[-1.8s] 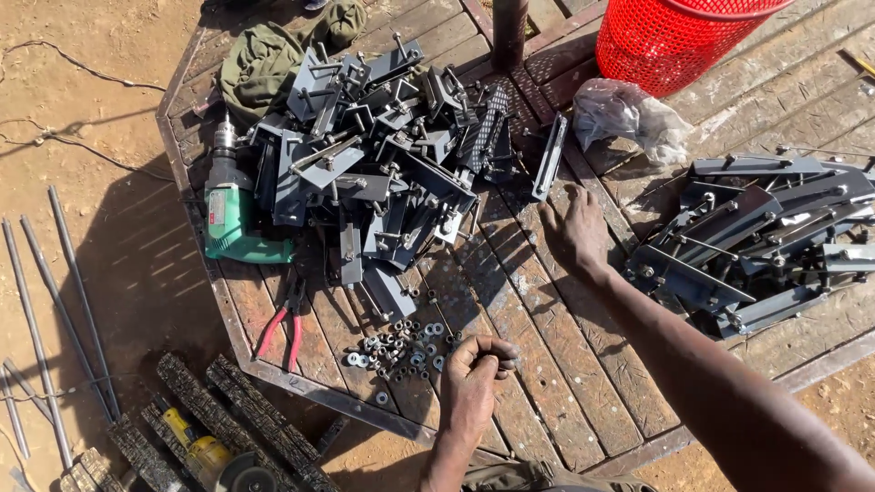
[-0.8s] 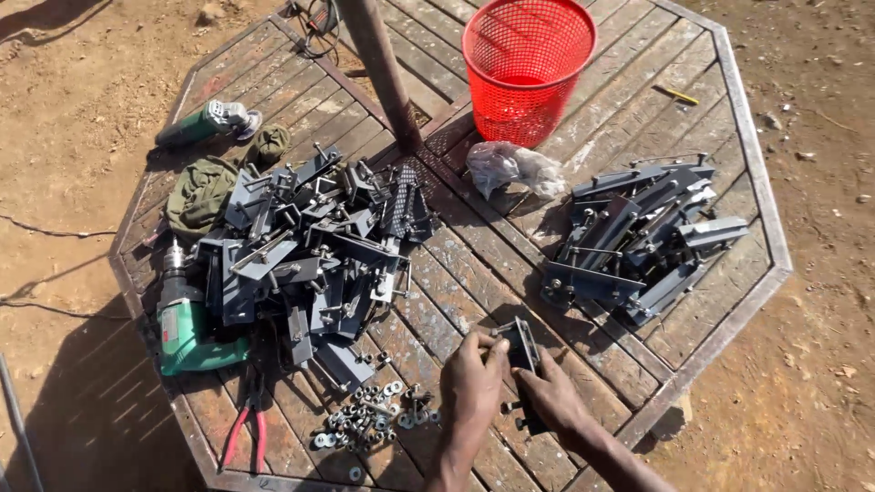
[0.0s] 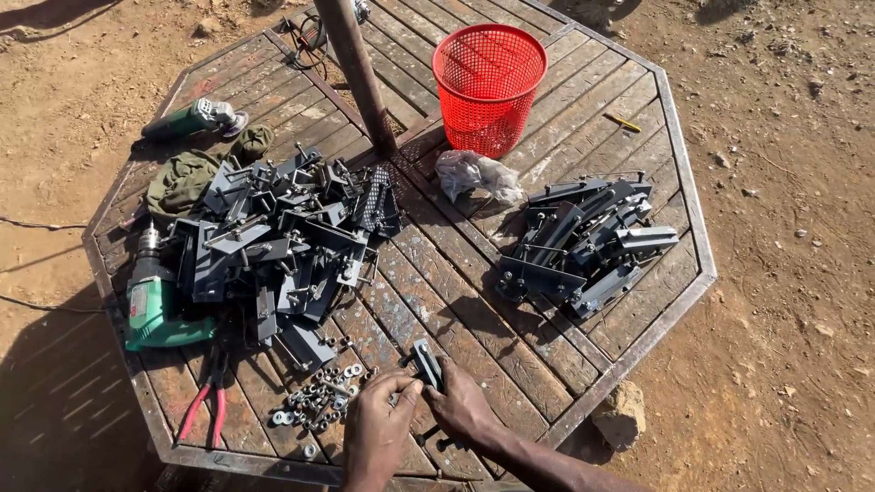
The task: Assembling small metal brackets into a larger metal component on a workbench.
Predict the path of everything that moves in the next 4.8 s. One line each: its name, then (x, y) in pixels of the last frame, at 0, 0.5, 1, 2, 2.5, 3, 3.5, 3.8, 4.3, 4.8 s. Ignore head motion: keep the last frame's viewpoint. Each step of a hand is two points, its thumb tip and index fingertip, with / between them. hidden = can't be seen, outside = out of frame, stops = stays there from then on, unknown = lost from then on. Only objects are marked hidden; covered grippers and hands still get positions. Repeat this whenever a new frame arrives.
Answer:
gray metal angle bracket with bolts: (429, 372) (429, 370) (432, 361) (443, 326) (444, 326) (447, 320) (449, 321) (446, 321) (459, 308) (474, 332)
left hand: (413, 387)/(412, 386) (419, 392)/(416, 385) (398, 377)/(397, 368) (406, 410)/(428, 389) (416, 390)/(421, 378) (421, 389)/(425, 373) (418, 378)/(426, 383) (422, 382)/(427, 373) (436, 368)/(431, 358) (448, 383)/(451, 385)
right hand: (425, 388)/(437, 365) (428, 385)/(439, 353) (432, 384)/(444, 364) (424, 332)/(441, 329) (429, 327)/(441, 322) (428, 324)/(444, 315) (432, 324)/(445, 315) (428, 324)/(441, 316) (436, 305)/(450, 311) (455, 332)/(469, 330)

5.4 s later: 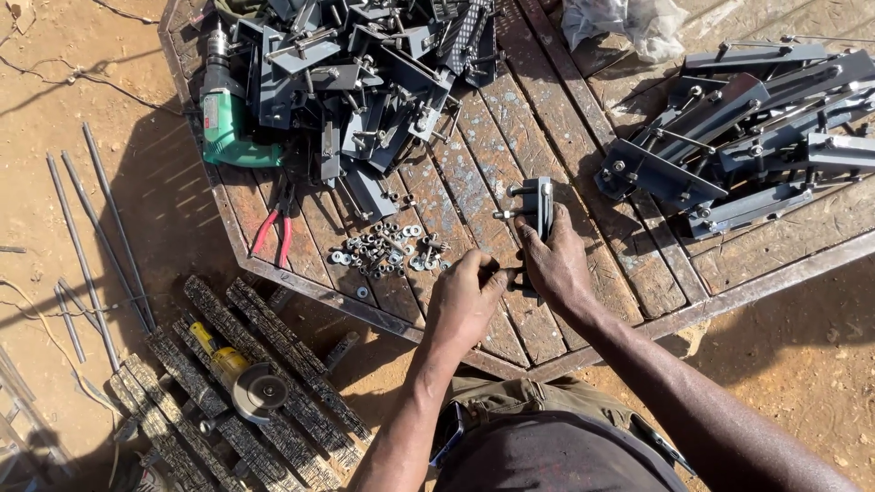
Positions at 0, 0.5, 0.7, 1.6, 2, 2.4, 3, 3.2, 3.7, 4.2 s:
gray metal angle bracket with bolts: (540, 219) (542, 218) (529, 224) (492, 267) (493, 261) (511, 236) (524, 223) (531, 222) stops
left hand: (509, 275)/(494, 261) (500, 282)/(494, 262) (486, 266)/(497, 259) (459, 221)/(465, 217) (446, 231)/(462, 208) (477, 277)/(482, 285) (500, 288)/(492, 275) (487, 292)/(496, 285) (477, 293)/(495, 277) (478, 291)/(493, 277)
right hand: (517, 222)/(532, 219) (516, 218)/(529, 213) (510, 227)/(520, 215) (481, 259)/(481, 229) (493, 253)/(488, 227) (495, 235)/(495, 207) (517, 219)/(519, 196) (520, 214)/(525, 194) (526, 214)/(530, 198) (530, 216)/(532, 201)

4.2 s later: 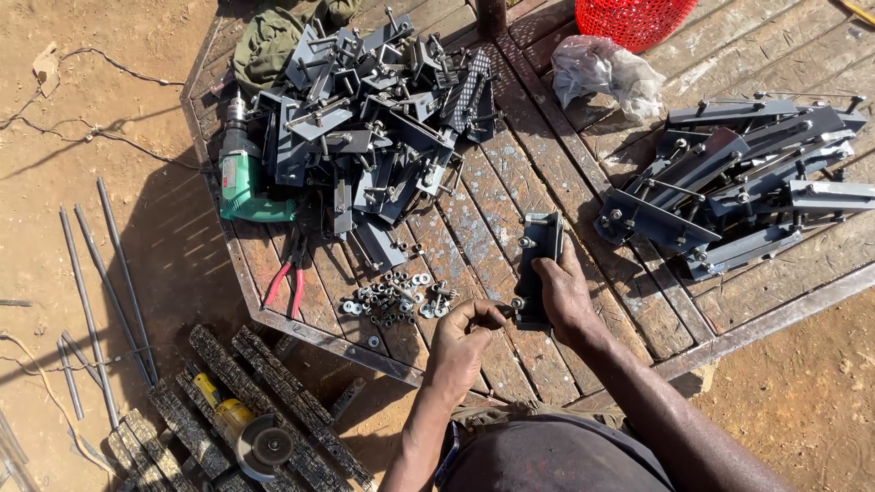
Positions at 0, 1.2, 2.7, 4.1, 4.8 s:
gray metal angle bracket with bolts: (537, 269) (792, 258) hidden hidden (782, 269)
gray metal angle bracket with bolts: hidden hidden hidden (463, 202) (549, 224)
left hand: (487, 335)/(501, 322) (433, 332)/(428, 323) (431, 327)/(429, 320) (427, 329)/(431, 319) (434, 327)/(440, 320)
right hand: (533, 260)/(534, 246) (802, 237)/(829, 247) (735, 218)/(736, 207) (464, 241)/(480, 237) (561, 256)/(572, 251)

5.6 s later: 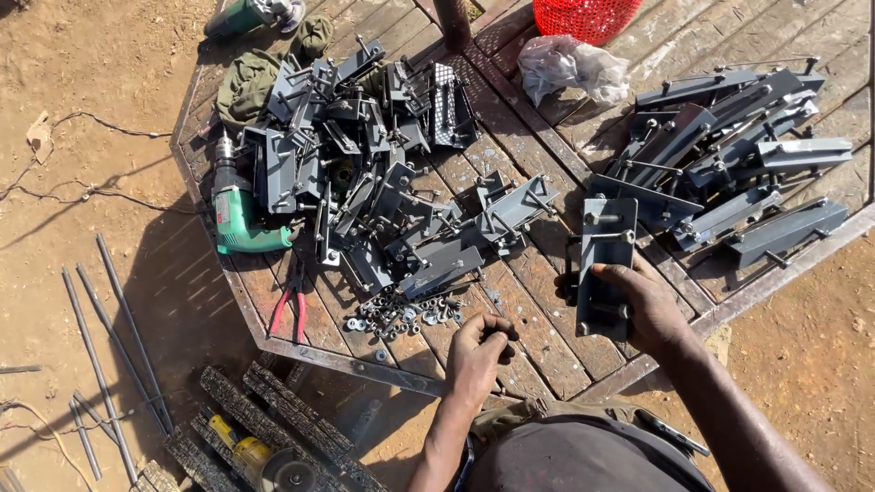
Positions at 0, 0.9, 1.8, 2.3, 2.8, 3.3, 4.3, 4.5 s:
gray metal angle bracket with bolts: (606, 268) (598, 303) (514, 291) (456, 297) (454, 273) (484, 269) (482, 273) (477, 272)
left hand: (504, 337)/(509, 329) (559, 281)/(590, 253) (459, 358)/(469, 349) (373, 364)/(393, 375) (359, 325)/(383, 334) (421, 302)/(425, 298) (391, 309)/(423, 314) (386, 312)/(412, 321)
right hand: (597, 268)/(596, 262) (596, 295)/(602, 256) (511, 285)/(522, 263) (447, 285)/(457, 274) (451, 255)/(459, 244) (464, 268)/(486, 263) (446, 279)/(497, 255) (443, 277)/(496, 251)

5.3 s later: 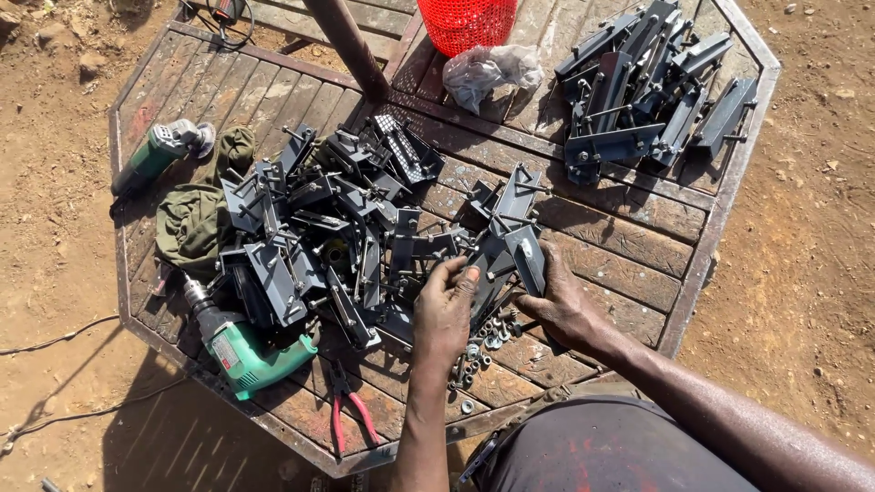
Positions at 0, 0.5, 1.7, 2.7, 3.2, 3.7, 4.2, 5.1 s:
gray metal angle bracket with bolts: (530, 273) (522, 277) (522, 284) (520, 284) (581, 298) (736, 86) stops
gray metal angle bracket with bolts: (515, 198) (515, 198) (515, 198) (515, 198) (515, 198) (515, 198) (515, 198) (533, 202)
left hand: (474, 274)/(468, 267) (483, 292)/(498, 285) (488, 284)/(479, 278) (490, 296)/(499, 295) (476, 307)/(496, 296) (462, 316)/(477, 304) (466, 336)/(476, 323) (456, 320)/(468, 310)
right hand: (515, 301)/(530, 245) (511, 304)/(522, 250) (509, 309)/(521, 254) (507, 310)/(520, 258) (549, 310)/(580, 288) (734, 102)/(765, 78) (572, 239)/(573, 226) (522, 197)/(547, 166)

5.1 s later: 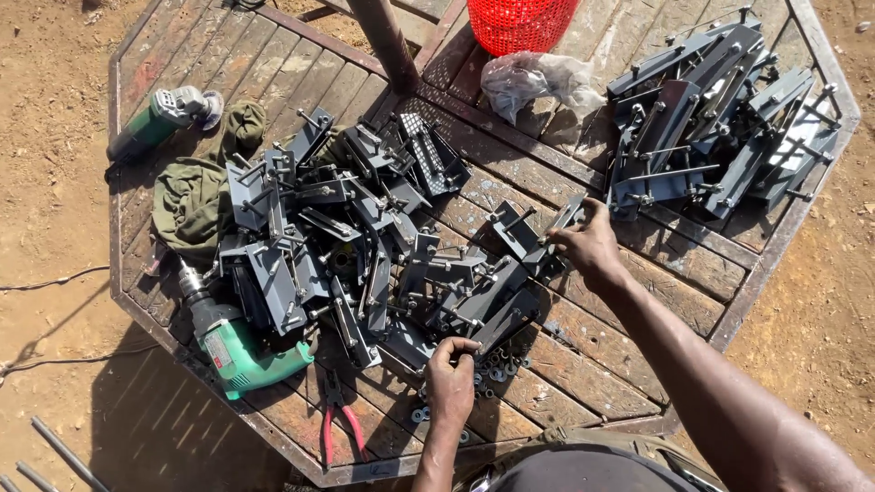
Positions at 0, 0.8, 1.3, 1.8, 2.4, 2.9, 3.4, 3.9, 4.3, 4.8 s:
gray metal angle bracket with bolts: (561, 232) (563, 243) (584, 256) (610, 301) (572, 391) (575, 416) (573, 408) (576, 421) (576, 412) (579, 413)
left hand: (465, 360)/(479, 350) (468, 384)/(479, 373) (471, 376)/(481, 364) (496, 366)/(506, 354) (503, 339)/(513, 342) (517, 371)/(521, 369) (522, 380)/(530, 363) (529, 378)/(527, 367) (524, 369)/(530, 376) (529, 373)/(527, 363)
right hand: (551, 232)/(583, 200) (570, 220)/(599, 247) (592, 248)/(592, 251) (628, 296)/(626, 280) (584, 316)/(581, 363) (570, 335)/(574, 385) (577, 335)/(552, 360) (571, 336)/(574, 385) (577, 329)/(578, 379) (579, 333)/(579, 381)

